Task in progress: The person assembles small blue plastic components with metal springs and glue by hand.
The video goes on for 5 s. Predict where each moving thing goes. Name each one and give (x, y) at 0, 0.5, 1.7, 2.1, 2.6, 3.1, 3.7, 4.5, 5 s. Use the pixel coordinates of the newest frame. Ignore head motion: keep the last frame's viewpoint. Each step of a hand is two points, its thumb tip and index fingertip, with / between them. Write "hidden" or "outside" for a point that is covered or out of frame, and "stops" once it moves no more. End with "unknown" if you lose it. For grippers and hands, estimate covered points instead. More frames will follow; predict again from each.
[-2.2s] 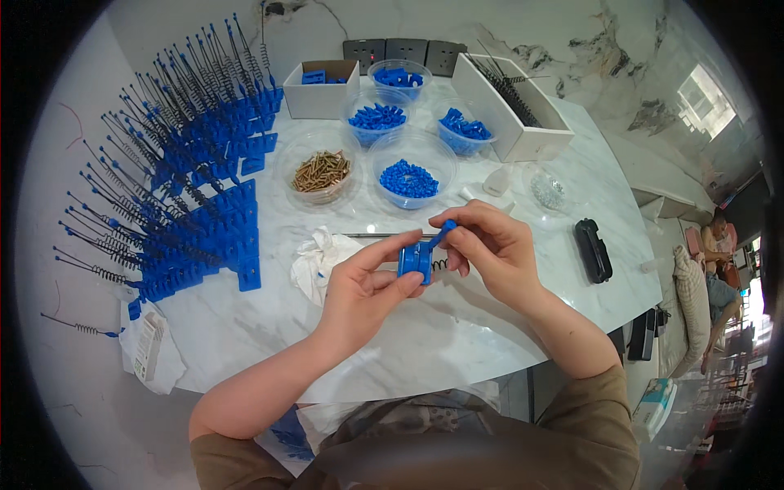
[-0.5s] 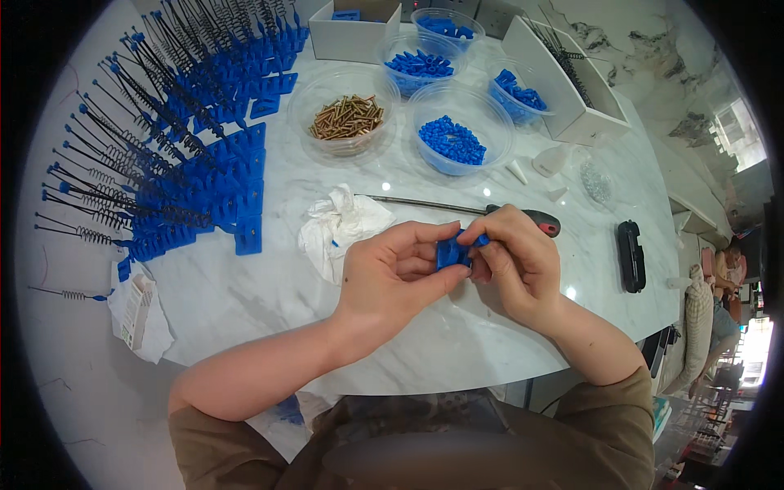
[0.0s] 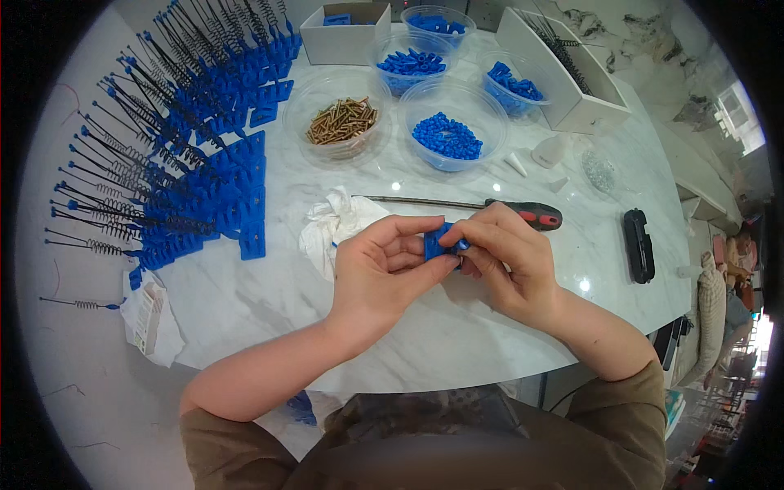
blue plastic base plate: (436, 244) (438, 255) (433, 274) (434, 259) (432, 260) (450, 282) (448, 272) (457, 283) (479, 311)
blue plastic pivot arm: (456, 245) (424, 244) (402, 272) (403, 261) (406, 271) (414, 281) (427, 268) (457, 326) (483, 351)
left hand: (447, 266)/(442, 226) (427, 264)/(426, 228) (414, 288)/(410, 261) (421, 277)/(406, 250) (421, 274)/(414, 256) (424, 293)/(423, 269) (430, 298)/(445, 257) (451, 302)/(475, 296) (472, 333)/(493, 326)
right hand: (471, 244)/(452, 228) (474, 249)/(459, 216) (465, 299)/(489, 285) (467, 287)/(486, 269) (455, 280)/(473, 260) (456, 294)/(474, 226) (459, 301)/(456, 237) (618, 150)/(619, 148) (599, 167)/(598, 161)

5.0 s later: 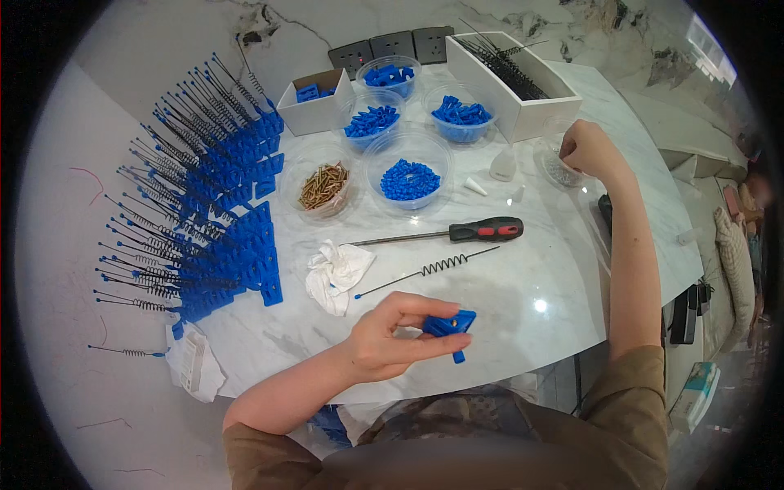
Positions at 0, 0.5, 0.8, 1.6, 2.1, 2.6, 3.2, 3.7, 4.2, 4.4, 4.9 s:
blue plastic base plate: (450, 322) (451, 324) (446, 316) (439, 320) (432, 311) (427, 301) (398, 261) (407, 255) (359, 236) (352, 232) (272, 206)
blue plastic pivot arm: (458, 355) (463, 356) (459, 348) (459, 346) (451, 331) (418, 295) (379, 251) (386, 244) (333, 237) (324, 233) (249, 223)
brass screw: hidden hidden hidden hidden hidden hidden hidden hidden hidden (346, 242) (273, 217)
screwdriver with black and red handle: (437, 234) (437, 234) (437, 234) (437, 234) (437, 234) (437, 234) (437, 234) (437, 234) (441, 236) (439, 237) (409, 210)
left hand: (449, 342)/(461, 332) (449, 344)/(464, 328) (442, 335)/(461, 328) (440, 333)/(460, 332) (432, 321)/(455, 313) (421, 312)/(434, 293) (395, 284)/(388, 248) (398, 276)/(387, 231) (354, 251)/(345, 225) (337, 245)/(334, 219) (270, 224)/(255, 204)
right hand: (570, 162)/(569, 156) (573, 149)/(578, 145) (543, 174)/(547, 167) (470, 314)/(469, 296) (468, 307)/(461, 292) (458, 304)/(450, 282) (443, 293)/(436, 252) (432, 294)/(421, 272) (473, 251)/(477, 233) (472, 251)/(474, 232) (461, 244)/(463, 219)

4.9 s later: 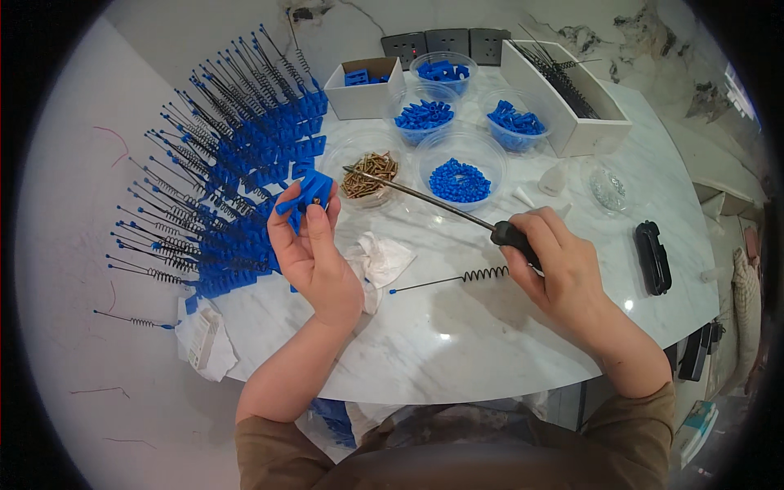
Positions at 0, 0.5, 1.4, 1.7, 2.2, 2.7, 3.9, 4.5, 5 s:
blue plastic base plate: (316, 189) (327, 191) (334, 191) (328, 186) (326, 188) (325, 188) (331, 193) stops
blue plastic pivot arm: (289, 205) (300, 203) (308, 201) (306, 201) (307, 205) (307, 204) (314, 212) stops
brass screw: (316, 201) (328, 201) (334, 201) (332, 198) (332, 199) (332, 200) (340, 204) stops
screwdriver with black and red handle: (459, 212) (452, 234) (449, 238) (446, 241) (446, 245) (446, 242) (452, 243) (450, 253) (452, 249)
left hand: (313, 208)/(298, 185) (323, 209)/(313, 188) (325, 208)/(319, 189) (327, 206)/(315, 187) (326, 206)/(310, 188) (326, 206)/(309, 187) (333, 208)/(308, 189) (338, 210)/(315, 193) (338, 210)/(313, 195)
right hand: (508, 254)/(515, 229) (507, 265)/(508, 235) (500, 272)/(502, 244) (498, 278)/(501, 253) (496, 284)/(501, 250) (495, 279)/(497, 249) (498, 278)/(505, 252) (495, 284)/(496, 255) (490, 288)/(500, 257)

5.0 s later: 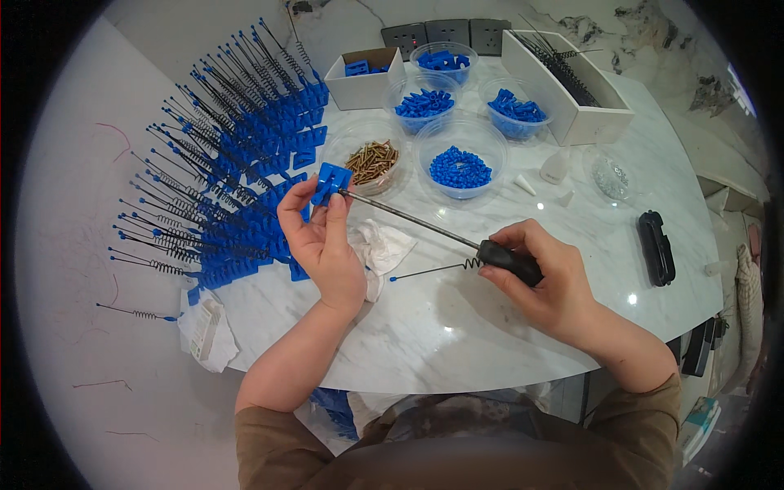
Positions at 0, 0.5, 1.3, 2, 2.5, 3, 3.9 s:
right hand: (490, 275)/(501, 243) (492, 273)/(495, 235) (496, 268)/(501, 228) (496, 258)/(503, 232) (496, 265)/(500, 239) stops

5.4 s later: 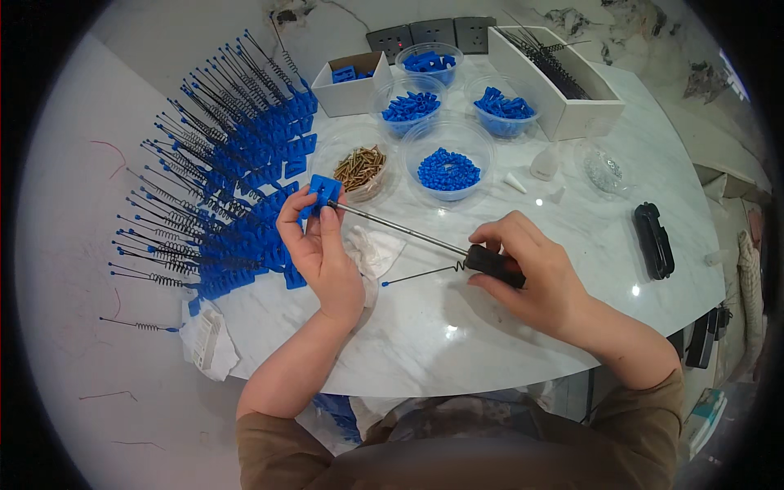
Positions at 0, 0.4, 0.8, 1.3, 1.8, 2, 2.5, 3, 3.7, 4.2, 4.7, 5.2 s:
blue plastic base plate: (325, 191) (323, 192) (322, 194) (319, 197) (321, 197) (325, 198) (325, 198) (327, 194) (321, 208) (349, 210) (333, 224) (334, 223)
screwdriver with black and red handle: (441, 244) (439, 232) (439, 236) (441, 236) (440, 237) (441, 243) (440, 240) (433, 247) (456, 233) (473, 212) (464, 224) (457, 235)
left hand: (326, 209)/(310, 193) (320, 209)/(310, 200) (323, 211)/(310, 201) (324, 215)/(309, 207) (328, 215)/(311, 208) (330, 215)/(313, 208) (327, 214)/(312, 206) (326, 212)/(311, 201) (302, 210)/(309, 200) (333, 203)/(336, 192) (306, 221)/(328, 190) (310, 209)/(331, 196)
right hand: (476, 279)/(479, 245) (484, 263)/(479, 227) (485, 267)/(489, 232) (485, 268)/(489, 232) (485, 266)/(484, 236) (481, 276)/(483, 238) (481, 266)/(481, 246) (481, 268)/(474, 264) (491, 255)/(503, 235) (514, 227)/(518, 209) (502, 239)/(507, 218) (492, 253)/(499, 232)

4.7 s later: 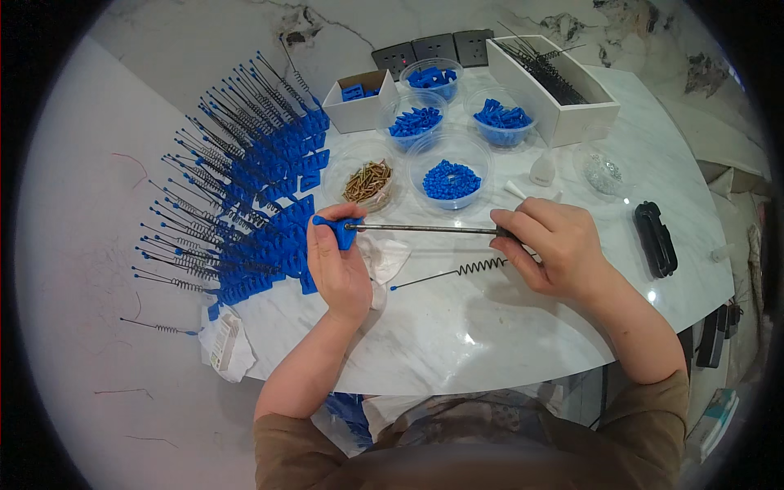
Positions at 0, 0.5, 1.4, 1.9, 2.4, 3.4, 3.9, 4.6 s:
blue plastic pivot arm: (323, 222) (328, 212) (330, 212) (329, 214) (330, 214) (332, 212) (339, 212) (320, 216)
screwdriver with black and red handle: (464, 230) (457, 241) (455, 247) (455, 248) (455, 246) (457, 247) (454, 247) (460, 229)
left hand: (320, 230)/(340, 202) (324, 219)/(344, 207) (328, 221)/(344, 207) (328, 220)/(347, 207) (329, 220)/(347, 206) (333, 219)/(350, 205) (341, 217)/(354, 207) (323, 225)/(333, 202)
right hand: (501, 243)/(504, 223) (491, 257)/(496, 236) (490, 263)/(495, 247) (488, 260)/(490, 250) (488, 261)/(492, 245) (489, 261)/(491, 247) (490, 258)/(490, 247) (498, 241)/(498, 225)

